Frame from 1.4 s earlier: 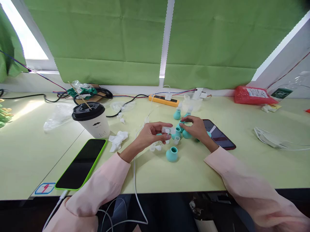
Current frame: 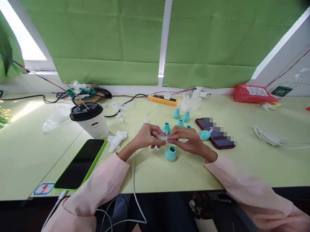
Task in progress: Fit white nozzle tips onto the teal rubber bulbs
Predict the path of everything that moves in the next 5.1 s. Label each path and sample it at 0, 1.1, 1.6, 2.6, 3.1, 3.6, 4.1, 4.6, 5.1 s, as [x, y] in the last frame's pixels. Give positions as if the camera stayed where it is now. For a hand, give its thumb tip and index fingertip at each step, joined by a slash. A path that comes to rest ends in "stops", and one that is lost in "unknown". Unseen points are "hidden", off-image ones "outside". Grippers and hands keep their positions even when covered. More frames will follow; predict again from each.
left hand: [166, 143]/[165, 139] [169, 140]/[165, 136] [168, 139]/[164, 136] [167, 144]/[172, 137] [167, 140]/[169, 133] [168, 137]/[166, 133] [168, 137]/[164, 135] [167, 137]/[164, 134] [167, 139]/[163, 137]
right hand: [170, 143]/[167, 143] [171, 138]/[169, 134] [170, 138]/[168, 137] [171, 142]/[168, 140] [170, 138]/[169, 137] [171, 135]/[169, 134] [171, 135]/[170, 135] [170, 137]/[167, 129] [170, 136]/[168, 136]

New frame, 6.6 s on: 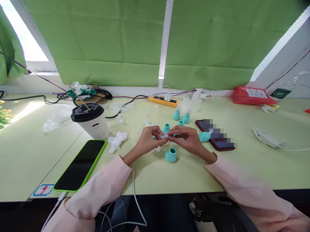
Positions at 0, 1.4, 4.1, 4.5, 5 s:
translucent white nozzle cap: [164, 136] [164, 133] [148, 124] hidden hidden
teal rubber bulb: [186, 119] [186, 119] hidden [183, 134] [178, 140]
white nozzle tip: [189, 110] [189, 110] hidden [175, 131] [157, 129]
left hand: [168, 140]/[162, 139] [168, 134]/[161, 136] [152, 122]/[151, 121] [156, 127]/[155, 130] [157, 120]/[154, 137]
right hand: [170, 140]/[167, 136] [175, 132]/[172, 131] unknown

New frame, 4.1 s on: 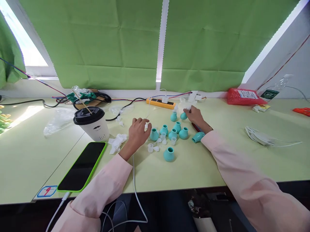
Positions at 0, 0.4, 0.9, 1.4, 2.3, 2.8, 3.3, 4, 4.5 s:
teal rubber bulb: hidden [179, 133] [176, 140] [178, 131] [178, 142] [178, 144] [178, 140] [177, 141] [181, 141]
translucent white nozzle cap: hidden hidden [166, 138] [175, 126] [170, 131] stops
white nozzle tip: hidden [173, 131] [155, 130] [146, 128] hidden hidden hidden hidden hidden
left hand: [150, 124]/[150, 123] [155, 128]/[154, 131] [156, 122]/[153, 137] [150, 130]/[148, 127] [167, 137]/[170, 135] [169, 137]/[170, 135] [170, 135]/[170, 133] [168, 135]/[168, 136] [166, 134]/[166, 136]

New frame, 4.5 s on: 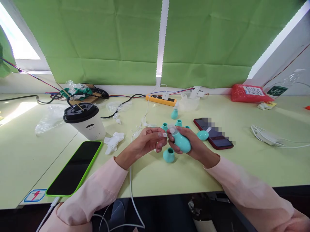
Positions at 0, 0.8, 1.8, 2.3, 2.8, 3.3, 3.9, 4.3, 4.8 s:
teal rubber bulb: [182, 142] [181, 140] [179, 147] [197, 115] [190, 123] stops
teal rubber bulb: [174, 115] [174, 115] [174, 115] [174, 115] [174, 115] [174, 115] [184, 131] [171, 150] [175, 141]
translucent white nozzle cap: [172, 130] [168, 131] [165, 145] [152, 127] [145, 132] hidden hidden hidden hidden
white nozzle tip: [176, 106] [176, 106] [176, 106] [176, 106] [176, 106] [176, 106] [174, 124] [161, 146] [149, 133]
left hand: [165, 134]/[165, 137] [150, 122]/[150, 122] [169, 135]/[158, 151] [160, 128]/[153, 131] [147, 137]/[149, 133] [148, 132]/[149, 127] [150, 121]/[150, 121] [166, 135]/[157, 147] [155, 121]/[147, 135]
right hand: [177, 127]/[172, 134] [172, 139]/[167, 130] [166, 155]/[166, 146] [194, 111]/[189, 108] [187, 122]/[188, 115] [176, 114]/[173, 106] [180, 127]/[171, 124] [170, 152]/[159, 155] [173, 146]/[162, 144]

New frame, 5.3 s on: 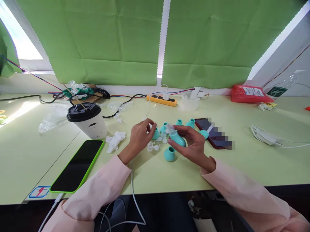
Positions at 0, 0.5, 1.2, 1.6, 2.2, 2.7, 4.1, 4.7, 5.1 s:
teal rubber bulb: [178, 140] [178, 144] [176, 145] [176, 145] [178, 144] [184, 135] [189, 135] [187, 145] [184, 135]
translucent white nozzle cap: [170, 130] [170, 130] [169, 131] [168, 130] [170, 131] [178, 122] [160, 134] [158, 133] hidden
left hand: [156, 126]/[154, 127] [167, 136]/[168, 135] [163, 137]/[165, 135] [164, 135]/[165, 133] [164, 138]/[170, 132] [150, 126]/[154, 124] [162, 128]/[156, 138] [161, 137]/[161, 132] [166, 148]/[164, 141]
right hand: [169, 142]/[173, 128] [171, 142]/[173, 131] [169, 142]/[172, 132] [170, 140]/[172, 129] [171, 139]/[171, 131] [180, 127]/[179, 120] [185, 135]/[184, 124] [187, 148]/[182, 143] [187, 138]/[188, 136]

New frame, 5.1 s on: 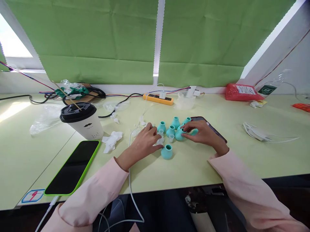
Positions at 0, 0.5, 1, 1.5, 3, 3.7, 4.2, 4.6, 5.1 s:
teal rubber bulb: [167, 152] [167, 151] [151, 112] [153, 118] stops
translucent white nozzle cap: hidden hidden [163, 142] [163, 142] [162, 148] [166, 146] [164, 148] [162, 151] [162, 147]
left hand: [163, 146]/[161, 139] [170, 152]/[171, 136] [155, 111]/[152, 107] [155, 114]/[154, 107] [148, 144]/[151, 141] [153, 146]/[154, 140] [155, 144]/[151, 148] [157, 145]/[155, 147] [162, 141]/[162, 145]
right hand: [184, 136]/[184, 134] [183, 134]/[185, 133] [181, 136]/[182, 134] [172, 139]/[174, 129] [162, 153]/[157, 148] [164, 149]/[164, 142] [162, 152]/[165, 143] [161, 157]/[161, 151] [162, 153]/[163, 145]

